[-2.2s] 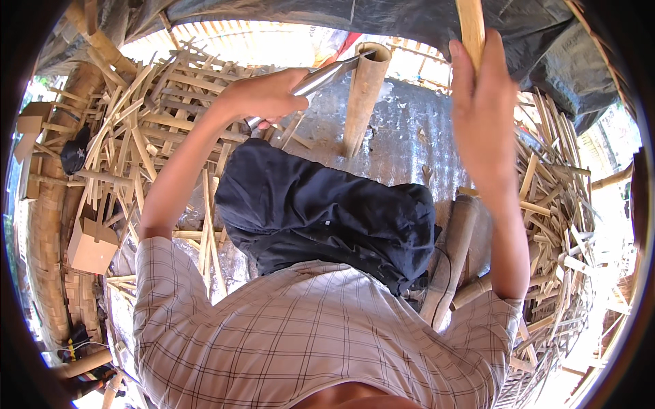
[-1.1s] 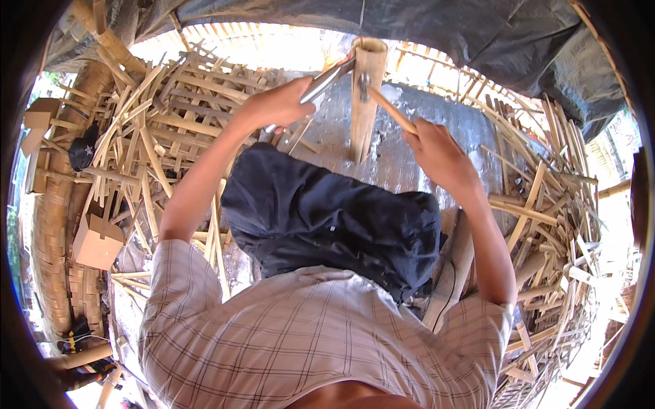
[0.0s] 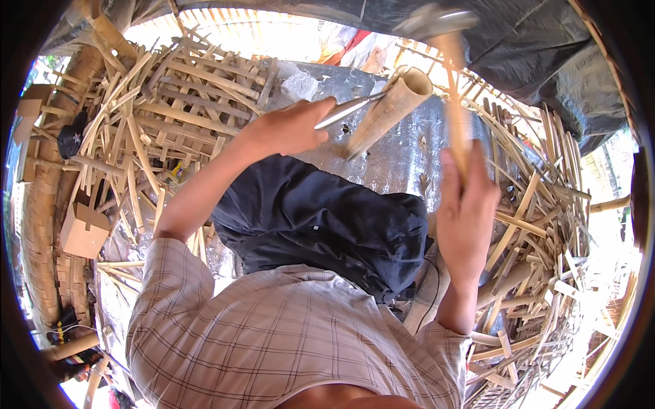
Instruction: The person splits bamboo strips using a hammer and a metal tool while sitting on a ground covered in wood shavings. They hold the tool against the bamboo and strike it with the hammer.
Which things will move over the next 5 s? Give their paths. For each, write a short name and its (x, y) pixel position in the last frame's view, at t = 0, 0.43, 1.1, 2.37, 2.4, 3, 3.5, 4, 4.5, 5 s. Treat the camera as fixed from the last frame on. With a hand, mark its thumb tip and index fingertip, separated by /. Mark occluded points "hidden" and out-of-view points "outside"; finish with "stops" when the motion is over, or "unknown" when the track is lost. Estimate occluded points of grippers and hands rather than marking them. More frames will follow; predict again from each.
wooden-handled hammer: (455, 97) (460, 100) (405, 140) (409, 167) (393, 169) (419, 181) (395, 199) (373, 196) (407, 220) (374, 193)
metal-handled knife: (338, 111) (338, 112) (347, 127) (357, 151) (355, 156) (359, 170) (353, 196) (340, 197) (347, 200) (345, 197)
hollow bamboo tube: (389, 111) (389, 110) (397, 118) (409, 139) (408, 146) (407, 160) (401, 151) (377, 132) (384, 148) (383, 144)
left hand: (320, 132)/(320, 119) (322, 131)/(321, 120) (329, 145)/(332, 124) (334, 170)/(341, 147) (336, 170)/(344, 147) (337, 185)/(348, 159) (362, 218)/(353, 215) (355, 216)/(346, 213) (359, 221)/(349, 219) (358, 216)/(349, 212)
right hand: (441, 154)/(451, 158) (447, 158)/(457, 155) (417, 178)/(426, 173) (406, 200)/(414, 202) (396, 201)/(405, 202) (410, 220)/(417, 226) (387, 227)/(391, 231) (375, 222)/(381, 227) (379, 223)/(386, 229) (376, 219)/(382, 226)

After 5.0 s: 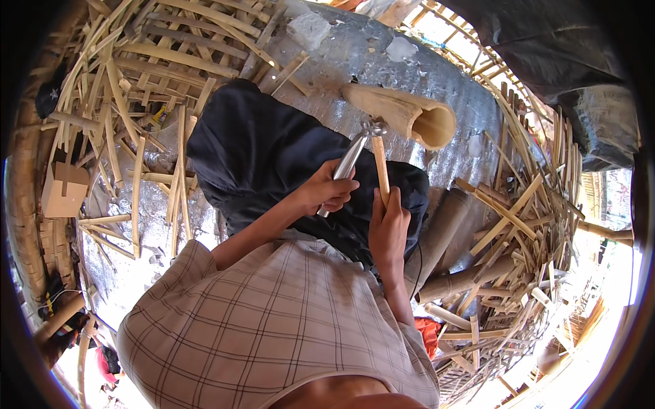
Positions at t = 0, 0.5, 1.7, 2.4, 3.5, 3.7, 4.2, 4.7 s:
wooden-handled hammer: (381, 164) (395, 171) (406, 161) (386, 165) (407, 135) (454, 79) (431, 68) (444, 57)
metal-handled knife: (347, 162) (340, 147) (340, 133) (351, 94) (362, 75) (361, 76) (348, 74) (348, 76)
hollow bamboo tube: (399, 110) (390, 84) (388, 68) (394, 40) (401, 33) (401, 33) (384, 24) (389, 26)
left hand: (359, 186)/(349, 179) (355, 171)/(344, 165) (354, 157)/(344, 151) (361, 113)/(355, 108) (367, 91)/(369, 93) (366, 94)/(367, 100) (353, 90)/(352, 97) (352, 96)/(347, 101)
right hand: (379, 193)/(384, 201) (378, 178)/(383, 186) (384, 172)/(390, 180) (377, 169)/(376, 183) (400, 153)/(395, 162) (449, 115)/(436, 126) (432, 103)/(437, 113) (438, 95)/(442, 106)

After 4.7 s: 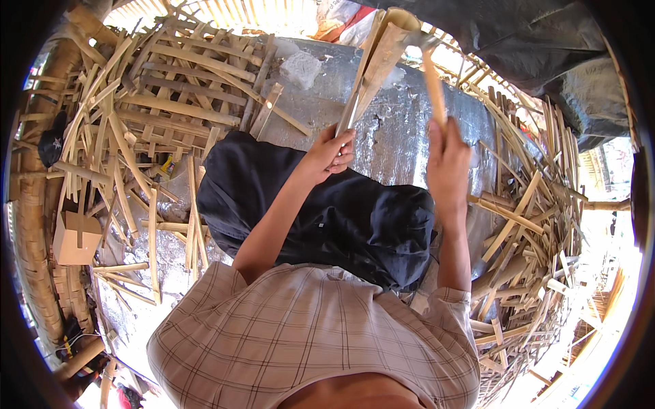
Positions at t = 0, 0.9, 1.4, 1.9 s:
wooden-handled hammer: (434, 87) (394, 93) (385, 126) (385, 105)
metal-handled knife: (347, 116) (342, 114) (334, 108) (340, 112)
hollow bamboo tube: (379, 61) (372, 59) (359, 55) (364, 54)
left hand: (354, 135)/(349, 141) (348, 127)/(343, 135) (341, 121)/(336, 127) (348, 129)/(340, 133)
right hand: (433, 125)/(439, 135) (406, 122)/(417, 127) (400, 141)/(411, 144) (395, 121)/(404, 126)

